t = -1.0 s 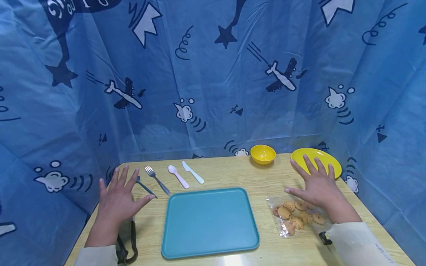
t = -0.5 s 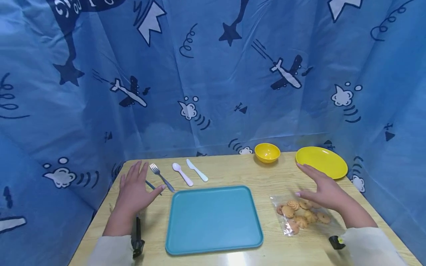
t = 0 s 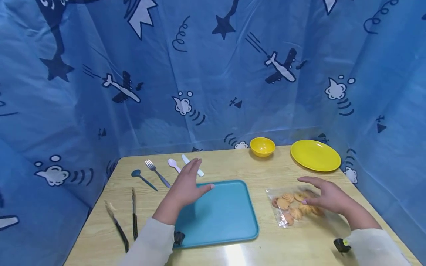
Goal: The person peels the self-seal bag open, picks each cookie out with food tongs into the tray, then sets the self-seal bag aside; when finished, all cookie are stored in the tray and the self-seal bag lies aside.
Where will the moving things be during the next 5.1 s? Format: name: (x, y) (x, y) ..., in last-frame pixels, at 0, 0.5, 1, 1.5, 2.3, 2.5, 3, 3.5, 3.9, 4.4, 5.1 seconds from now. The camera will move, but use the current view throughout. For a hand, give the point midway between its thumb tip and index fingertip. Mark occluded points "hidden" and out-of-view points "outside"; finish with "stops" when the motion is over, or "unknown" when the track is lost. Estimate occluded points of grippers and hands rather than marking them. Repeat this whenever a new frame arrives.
left hand: (207, 169) (257, 187) (283, 206) (282, 210) (278, 218) (274, 217) (276, 215) (277, 204) (269, 203) (266, 203) (267, 209)
right hand: (295, 186) (296, 195) (295, 198) (294, 199) unknown

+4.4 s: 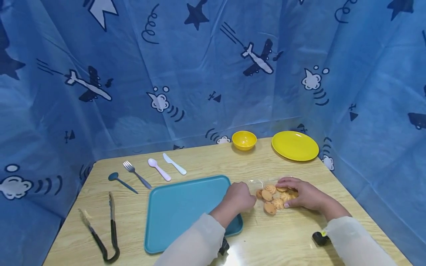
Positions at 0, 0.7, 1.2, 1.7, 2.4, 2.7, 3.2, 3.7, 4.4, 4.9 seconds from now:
left hand: (248, 197) (250, 203) (250, 205) (249, 204) (249, 205) (249, 204) (249, 202) (249, 198) (206, 186) (117, 209)

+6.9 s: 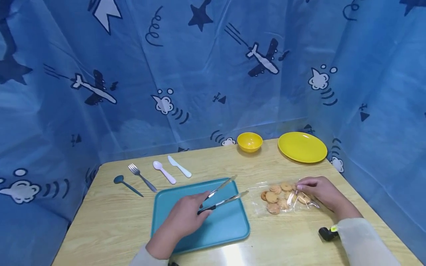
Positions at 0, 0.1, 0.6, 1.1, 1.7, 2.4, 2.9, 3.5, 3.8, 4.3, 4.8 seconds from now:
black-handled metal food tongs: (210, 202) (217, 203) (232, 202) (241, 201) (241, 201) (227, 202) (198, 198) (205, 197) (226, 203) (238, 199) (239, 200)
round golden cookie: (272, 197) (272, 197) (272, 197) (272, 197) (271, 195) (257, 195) (227, 188) stops
left hand: (211, 197) (218, 198) (233, 200) (244, 199) (244, 198) (229, 199) (203, 196) (209, 195) (227, 200) (240, 197) (241, 198)

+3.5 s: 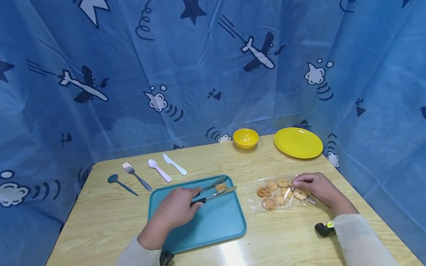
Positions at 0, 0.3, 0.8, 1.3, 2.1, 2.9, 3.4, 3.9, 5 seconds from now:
black-handled metal food tongs: (201, 196) (222, 202) (234, 197) (235, 198) (233, 198) (233, 199) (227, 200) (182, 202) (176, 201)
pretzel-shaped brown cookie: (262, 192) (262, 192) (262, 192) (262, 192) (261, 193) (261, 193) (257, 192) (211, 188) (207, 191)
left hand: (204, 194) (224, 198) (236, 195) (238, 195) (235, 195) (236, 196) (230, 197) (189, 199) (181, 197)

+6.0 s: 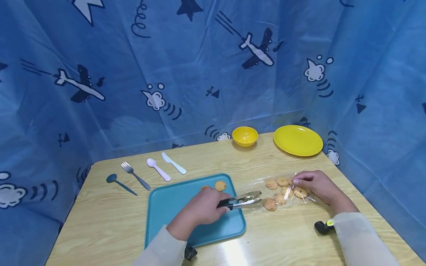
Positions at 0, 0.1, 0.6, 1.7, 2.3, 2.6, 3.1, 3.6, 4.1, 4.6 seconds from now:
black-handled metal food tongs: (229, 203) (229, 203) (233, 202) (235, 203) (229, 202) (207, 200) (161, 207) (159, 208) (183, 204) (233, 198)
round golden cookie: (270, 204) (270, 204) (270, 204) (267, 200) (261, 196) (241, 191) (194, 191) (190, 192) stops
left hand: (231, 200) (232, 200) (234, 199) (237, 200) (230, 198) (210, 197) (167, 203) (163, 205) (188, 199) (234, 194)

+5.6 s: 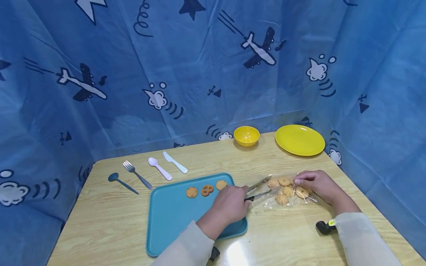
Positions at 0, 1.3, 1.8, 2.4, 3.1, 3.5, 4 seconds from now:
black-handled metal food tongs: (248, 194) (196, 204) (161, 212) (142, 212) (175, 207) (220, 199) (241, 201)
swirled golden cookie: (273, 183) (229, 189) (196, 193) (176, 195) stops
left hand: (248, 191) (201, 200) (166, 206) (149, 208) (181, 203) (223, 197) (242, 197)

